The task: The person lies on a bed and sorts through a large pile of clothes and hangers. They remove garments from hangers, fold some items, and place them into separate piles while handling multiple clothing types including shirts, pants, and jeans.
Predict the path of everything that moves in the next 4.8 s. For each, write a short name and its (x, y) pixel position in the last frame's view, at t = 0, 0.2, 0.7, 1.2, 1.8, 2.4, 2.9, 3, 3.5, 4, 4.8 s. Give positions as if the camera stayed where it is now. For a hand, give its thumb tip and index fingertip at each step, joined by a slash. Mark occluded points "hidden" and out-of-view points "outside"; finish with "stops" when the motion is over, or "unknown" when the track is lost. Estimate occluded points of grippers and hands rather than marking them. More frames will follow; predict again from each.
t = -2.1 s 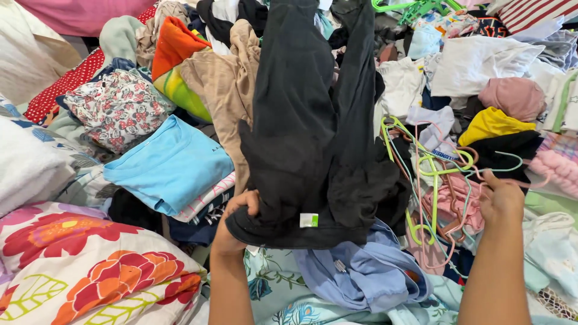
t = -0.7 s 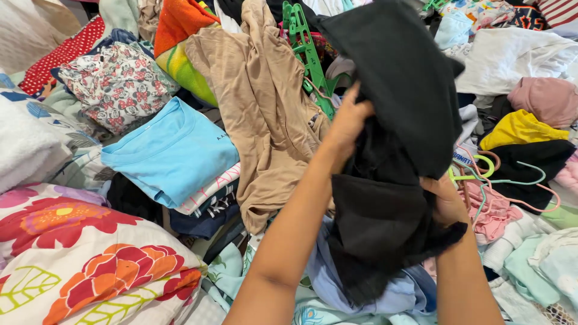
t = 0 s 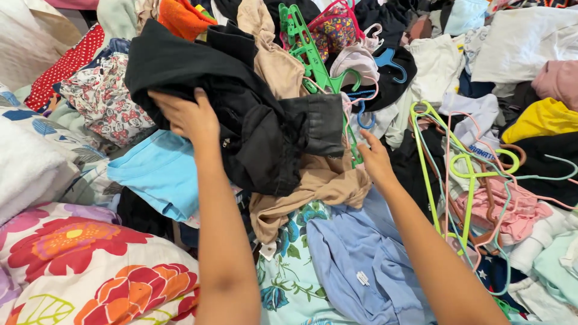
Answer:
black trousers with zipper: (226, 108) (209, 115) stops
tan dress on pink hanger: (303, 172) (327, 185) (338, 126) (355, 168) (357, 169) (384, 163) (405, 89) (409, 88) (284, 173) (191, 156) (83, 136)
green clip hanger: (318, 72) (318, 72) (389, 61) (354, 89) (396, 105) (334, 174) stops
left hand: (198, 90)/(147, 89) (295, 111)/(269, 85) (289, 160)/(288, 152) (319, 88)/(320, 64) (339, 79)/(340, 74) (310, 51)/(306, 44) outside outside (153, 5)/outside outside/(4, 56) (86, 135)/(44, 124)
right hand: (359, 147)/(360, 133) (351, 146)/(354, 136) (405, 112)/(404, 112) (399, 148)/(401, 138) (429, 140)/(425, 138) (476, 131)/(470, 141) outside outside (282, 16)/outside (235, 44)/(223, 17) (301, 115)/(295, 99)

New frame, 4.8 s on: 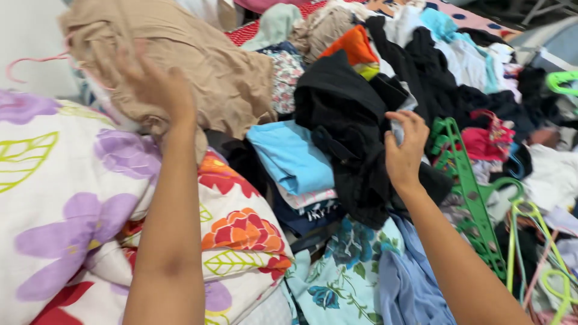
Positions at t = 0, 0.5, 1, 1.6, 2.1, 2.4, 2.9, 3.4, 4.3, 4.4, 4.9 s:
tan dress on pink hanger: (181, 72) (188, 116) stops
green clip hanger: (471, 194) (433, 161) (512, 136) (496, 199) (555, 193) outside outside (571, 285) (549, 259) (547, 246) (506, 228)
pale pink bra: (483, 172) (483, 172) (486, 192) (537, 294) (517, 321) stops
red floral bra: (486, 140) (486, 140) (487, 154) (467, 241) (446, 214) (462, 239) (416, 240) stops
bunch of thin colourful hangers: (542, 262) (542, 262) (542, 262) (542, 262) (542, 262) (542, 262) (542, 262) (542, 262) (524, 261) (521, 253) (501, 242)
left hand: (172, 70)/(145, 45) (399, 164)/(414, 154) (474, 234)/(450, 171) (527, 231)/(510, 207) (499, 225)/(501, 212) (503, 208)/(506, 180) (548, 198)/(556, 188) (488, 252)/(513, 256) (445, 256)/(454, 255) (446, 256)/(454, 255) (447, 270)/(446, 254)
right hand: (387, 135)/(390, 118) (453, 195)/(469, 190) (529, 191)/(532, 186) (569, 215)/(573, 206) outside outside outside outside/(551, 269) (527, 289)/(557, 275) (524, 285)/(552, 269) (473, 267)/(499, 271)

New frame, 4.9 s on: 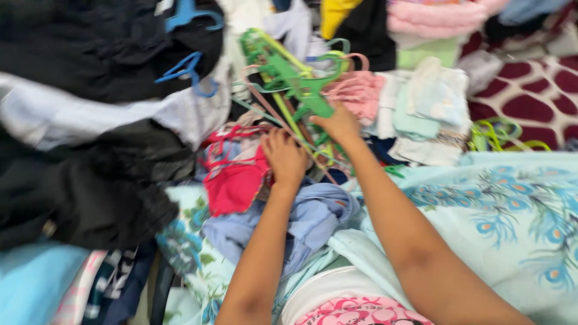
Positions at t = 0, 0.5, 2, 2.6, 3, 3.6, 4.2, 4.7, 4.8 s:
green clip hanger: (294, 81) (395, 34) (470, 125) stops
bunch of thin colourful hangers: (294, 99) (426, 37) hidden hidden hidden hidden hidden hidden hidden
long black garment: (113, 45) (113, 45) (113, 45) (113, 45) (65, 14) (170, 97) (169, 118) (198, 116) (203, 116)
wide steel-blue hanger: (188, 16) (188, 16) (188, 16) (188, 16) (188, 16) (188, 16) (278, 73) (320, 74) (323, 72)
left hand: (302, 147)/(292, 137) (372, 151)/(347, 116) (437, 114)/(454, 85) (173, 72)/(165, 51) (153, 48)/(158, 28) (237, 149)/(233, 110) (241, 157)/(235, 154) (270, 176)/(262, 177) (273, 178)/(264, 178)
right hand: (314, 123)/(330, 105) (392, 112)/(400, 86) (471, 97)/(468, 81) (212, 120)/(200, 120) (217, 113)/(206, 115) (278, 55)/(268, 52) (261, 92)/(257, 97) (313, 68)/(300, 72) (320, 69)/(308, 73)

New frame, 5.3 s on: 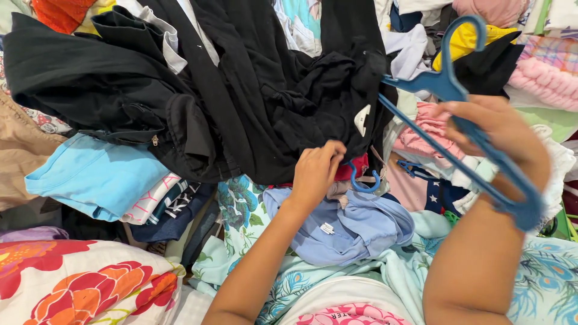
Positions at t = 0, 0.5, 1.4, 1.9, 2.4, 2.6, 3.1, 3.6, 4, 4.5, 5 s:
long black garment: (294, 99) (295, 85) (291, 61) (295, 73) stops
wide steel-blue hanger: (461, 122) (451, 107) (396, 105) (426, 95) (402, 112) (328, 126) (327, 127) (497, 152) (421, 193) (484, 158) outside
thin bright blue hanger: (361, 179) (361, 179) (365, 118) (391, 134) (356, 158) (301, 131) (315, 155) (320, 148) (391, 184) (432, 151) outside
left hand: (341, 155)/(341, 151) (328, 155)/(330, 126) (326, 139)/(324, 126) (314, 158)/(313, 149) (358, 179)/(330, 160) (301, 163)/(281, 153) (279, 131)/(280, 122) (277, 121)/(277, 111) (388, 156)/(400, 152) (469, 166)/(499, 189) (479, 204)/(494, 205)
right hand: (456, 110)/(441, 118) (439, 114)/(438, 118) (373, 103)/(386, 93) (418, 92)/(424, 87) (397, 124)/(398, 96) (380, 145)/(372, 97) (365, 150)/(360, 147) (431, 157)/(420, 164) (427, 149)/(418, 142) (541, 165)/(537, 161) outside

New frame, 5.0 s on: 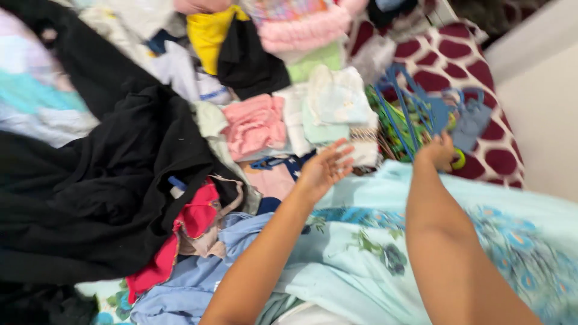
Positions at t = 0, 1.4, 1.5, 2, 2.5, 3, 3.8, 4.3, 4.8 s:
long black garment: (108, 181) (144, 61) (134, 34) (40, 50) (40, 50) (40, 50) (40, 50) hidden hidden
stack of light shirts on hangers: (36, 90) (36, 90) (36, 90) (36, 90) outside outside outside (112, 39) (156, 57)
white shirt: hidden hidden hidden hidden hidden hidden hidden outside (109, 15)
left hand: (334, 151)/(345, 142) (70, 184)/(35, 160) (20, 204)/outside (19, 223)/outside outside outside outside (194, 47)/outside (183, 31)/(178, 29)
right hand: (440, 139)/(447, 136) (194, 103)/(169, 84) (192, 81)/(166, 54) (60, 210)/outside outside (25, 47)/(10, 37) (77, 73)/(73, 77) (195, 85)/(183, 83) (257, 62)/(245, 56)

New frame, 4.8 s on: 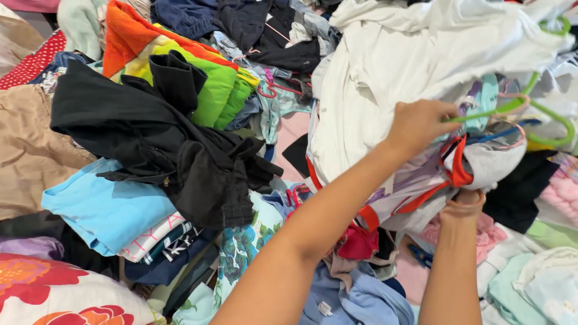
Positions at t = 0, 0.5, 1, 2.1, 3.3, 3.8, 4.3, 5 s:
stack of light shirts on hangers: (420, 126) (421, 165) stops
white shirt: (406, 77) (388, 92) (391, 100) (409, 97) (433, 109) (368, 64) (382, 102) (366, 119)
lime green plastic hanger: (524, 99) (475, 143) (472, 147) (473, 144) (563, 138) outside (392, 213) (544, 181)
left hand: (460, 128)/(454, 122) (415, 171)/(418, 159) (393, 179)/(409, 165) (399, 172)/(408, 164) (387, 190)/(383, 188) (262, 70)/(267, 65) (331, 152)/(330, 138) (358, 190)/(365, 182)
right hand: (467, 177)/(460, 164) (490, 177)/(506, 168) (502, 164)/(497, 160) (497, 154)/(491, 147) (568, 141)/(549, 141) outside (393, 213)/(369, 214) (519, 205)/(505, 196)

